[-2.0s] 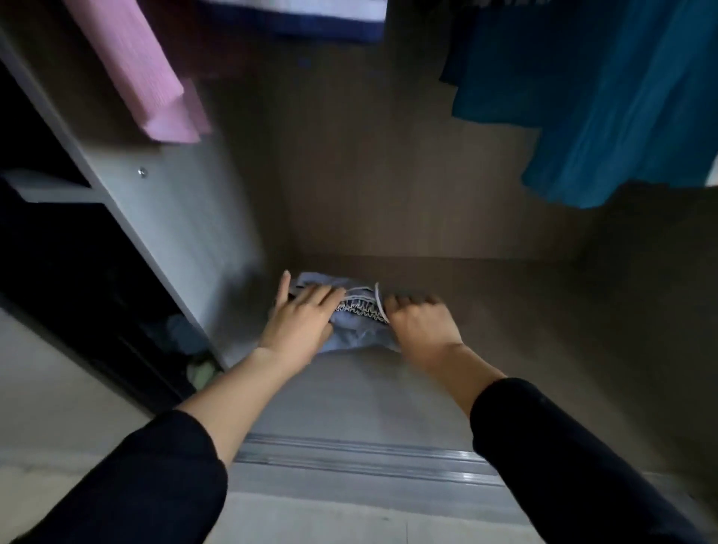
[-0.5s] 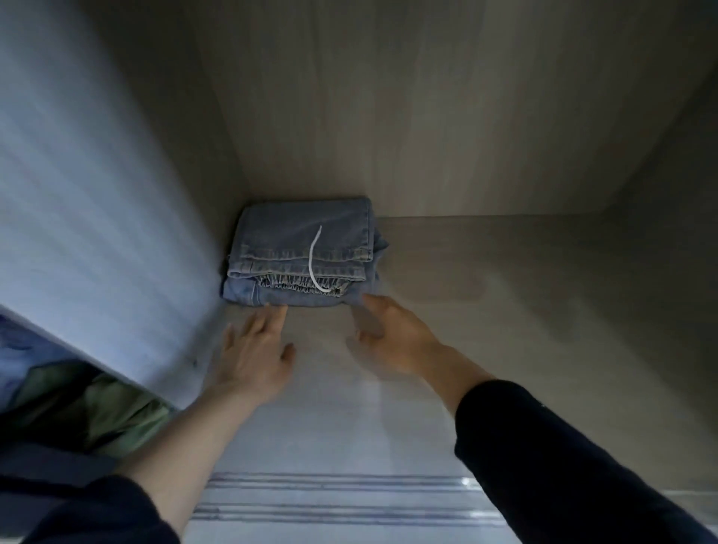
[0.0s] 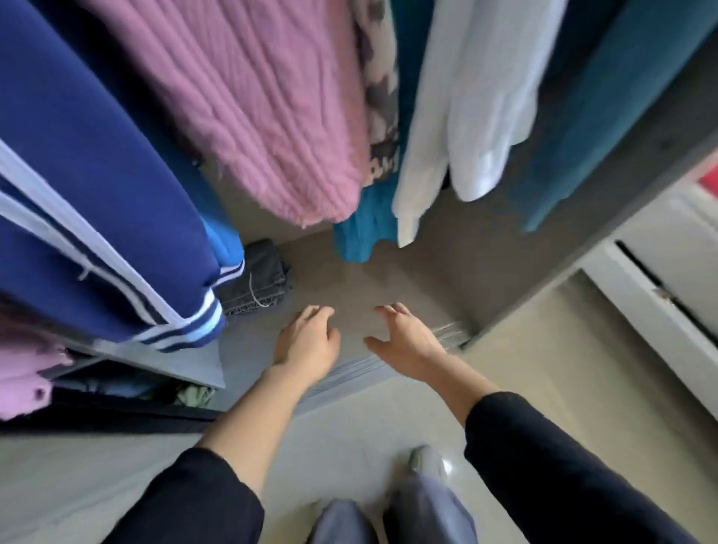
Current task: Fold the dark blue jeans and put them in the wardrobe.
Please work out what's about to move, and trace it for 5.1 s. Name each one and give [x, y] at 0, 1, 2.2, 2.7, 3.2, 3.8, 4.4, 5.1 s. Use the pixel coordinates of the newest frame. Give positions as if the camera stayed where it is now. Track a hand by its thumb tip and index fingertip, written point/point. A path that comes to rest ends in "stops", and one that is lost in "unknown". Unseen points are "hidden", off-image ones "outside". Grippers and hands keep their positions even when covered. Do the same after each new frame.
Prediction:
left hand: [332, 326]/[332, 308] outside outside outside unknown
right hand: [367, 338]/[375, 306] outside outside outside unknown

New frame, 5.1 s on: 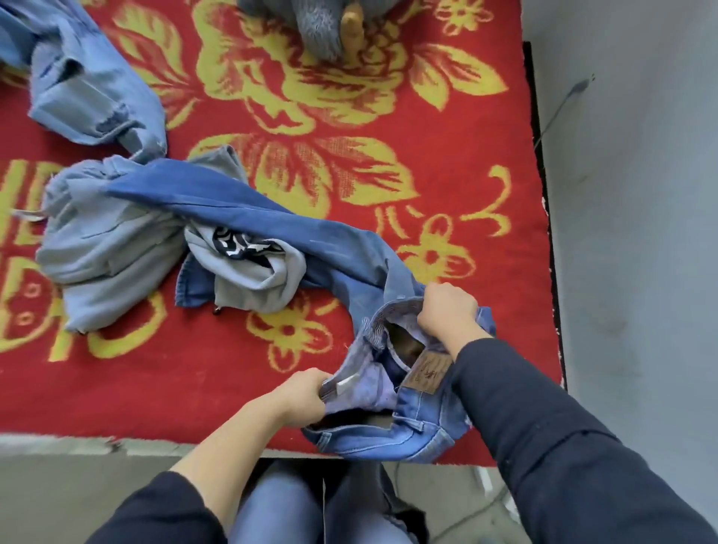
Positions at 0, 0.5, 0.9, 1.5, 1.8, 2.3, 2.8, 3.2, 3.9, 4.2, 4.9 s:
dark blue jeans: [376, 325] [372, 205] [421, 16] [386, 285] [381, 298] [341, 265] [359, 245] [383, 239] [366, 267] [368, 284] [376, 293]
gray sweatpants: [140, 241] [140, 241] [140, 241] [140, 241] [140, 241] [143, 224] [144, 205] [153, 191] [153, 191] [147, 217] [154, 237]
left hand: [315, 406]/[330, 406] [251, 92]/[265, 89] [228, 79]/outside [277, 423]/[290, 404] [282, 376]/[288, 366] [268, 187]/[273, 179] [229, 242]/[212, 255] [309, 172]/[325, 192] [292, 185]/[282, 168] [267, 237]/[273, 201] [286, 354]/[269, 335]
right hand: [436, 311]/[434, 293] [518, 83]/[507, 68] [585, 87]/[590, 63] [511, 404]/[497, 391] [450, 360]/[446, 353] [298, 160]/[298, 125] [368, 131]/[362, 132] [369, 129]/[362, 125] [407, 204]/[413, 193] [410, 237]/[414, 220] [449, 319]/[484, 306]

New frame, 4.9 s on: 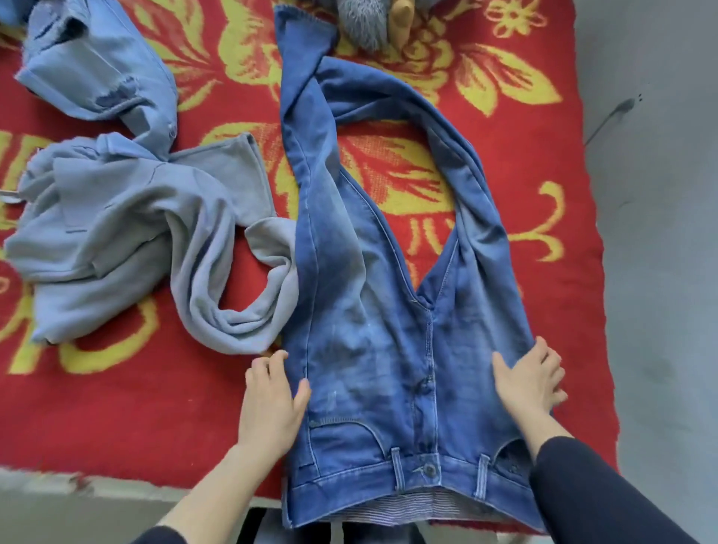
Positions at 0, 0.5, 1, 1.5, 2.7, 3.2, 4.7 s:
dark blue jeans: [409, 320] [411, 384] [405, 391] [350, 330] [365, 262] [500, 246] [406, 382]
left hand: [302, 387]/[283, 363] [294, 531]/[286, 476] [321, 326]/[300, 298] [296, 236]/[291, 242] [363, 154]/[370, 154] [516, 83]/[515, 78] [440, 466]/[450, 457]
right hand: [496, 357]/[537, 345] [538, 466]/[549, 462] [445, 320]/[450, 312] [366, 234]/[374, 246] [448, 91]/[452, 107] [509, 57]/[488, 66] [458, 285]/[457, 264]

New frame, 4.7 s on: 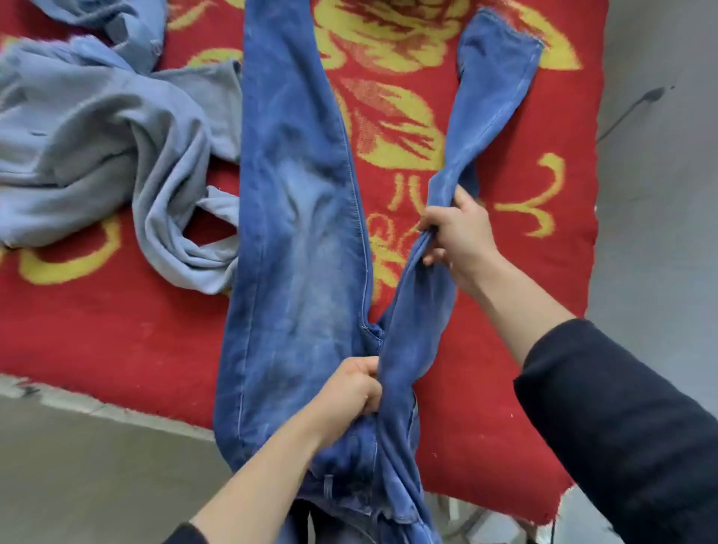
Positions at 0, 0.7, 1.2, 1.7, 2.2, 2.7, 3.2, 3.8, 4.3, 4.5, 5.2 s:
dark blue jeans: [353, 325] [300, 276] [318, 238] [299, 163] [300, 221] [307, 266] [316, 374] [301, 310] [309, 196] [306, 159] [306, 158]
left hand: [372, 409]/[386, 404] [242, 316]/[238, 305] [280, 184]/[270, 178] [256, 162]/[253, 181] [260, 199]/[249, 189] [241, 396]/[222, 377] [261, 543]/[263, 539] [204, 316]/[214, 338] [203, 56]/[218, 65] [204, 7]/[210, 10] [265, 242]/[224, 203]
right hand: [421, 228]/[421, 205] [317, 190]/[337, 185] [370, 109]/[400, 119] [235, 23]/[262, 15] [303, 210]/[316, 176] [314, 373]/[362, 362] [348, 530]/[359, 527] [393, 322]/[367, 335] [370, 90]/[365, 101] [355, 62]/[358, 59] [362, 240]/[370, 256]

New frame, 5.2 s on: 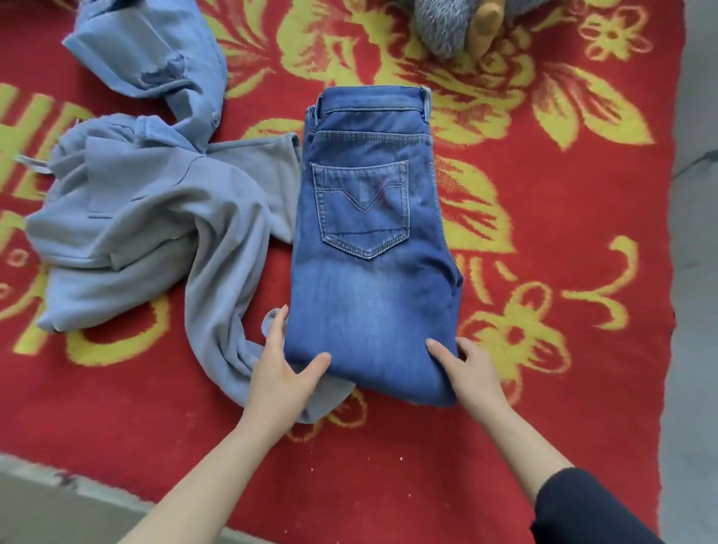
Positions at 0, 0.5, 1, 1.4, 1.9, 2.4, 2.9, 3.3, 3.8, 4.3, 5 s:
dark blue jeans: [372, 252] [393, 264] [408, 355] [413, 361] [457, 488] [436, 400] [426, 401] [451, 469] outside hidden hidden
left hand: [332, 351]/[287, 301] [352, 357]/[307, 296] outside/[370, 458] [371, 535]/[378, 517] outside [376, 318]/[373, 316] [396, 339]/[371, 291] [415, 427]/[408, 393] outside unknown
right hand: [428, 339]/[434, 353] [481, 311]/[480, 319] [476, 523]/[472, 422] [514, 501]/[489, 462] [564, 541]/[562, 540] [482, 329]/[481, 315] [434, 350]/[426, 294] [464, 419]/[447, 377] outside unknown

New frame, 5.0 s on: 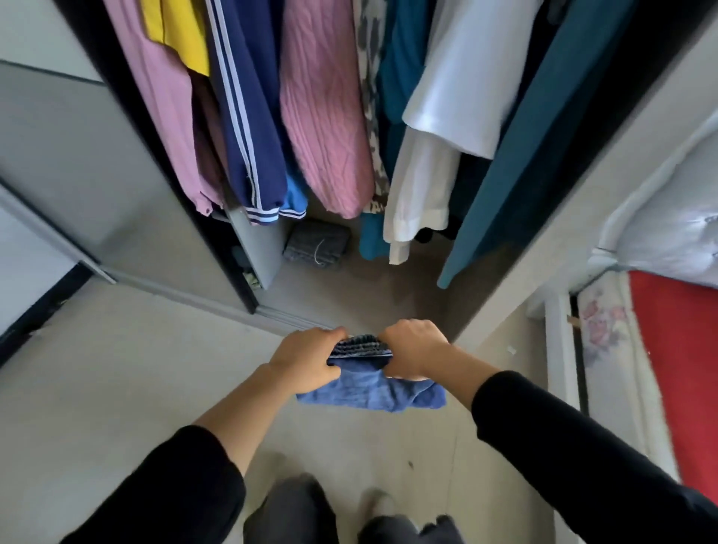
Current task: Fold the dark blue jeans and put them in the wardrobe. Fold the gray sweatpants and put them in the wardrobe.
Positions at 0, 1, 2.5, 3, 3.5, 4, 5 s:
dark blue jeans: [368, 377] [356, 282] [355, 257] [355, 257] hidden hidden hidden
left hand: [333, 361]/[342, 343] [334, 306]/[341, 297] [345, 288]/[349, 277] [411, 337]/[424, 331] outside outside outside
right hand: [387, 363]/[387, 354] [368, 313]/[363, 302] [353, 297]/[366, 284] [425, 372]/[459, 367] outside outside outside

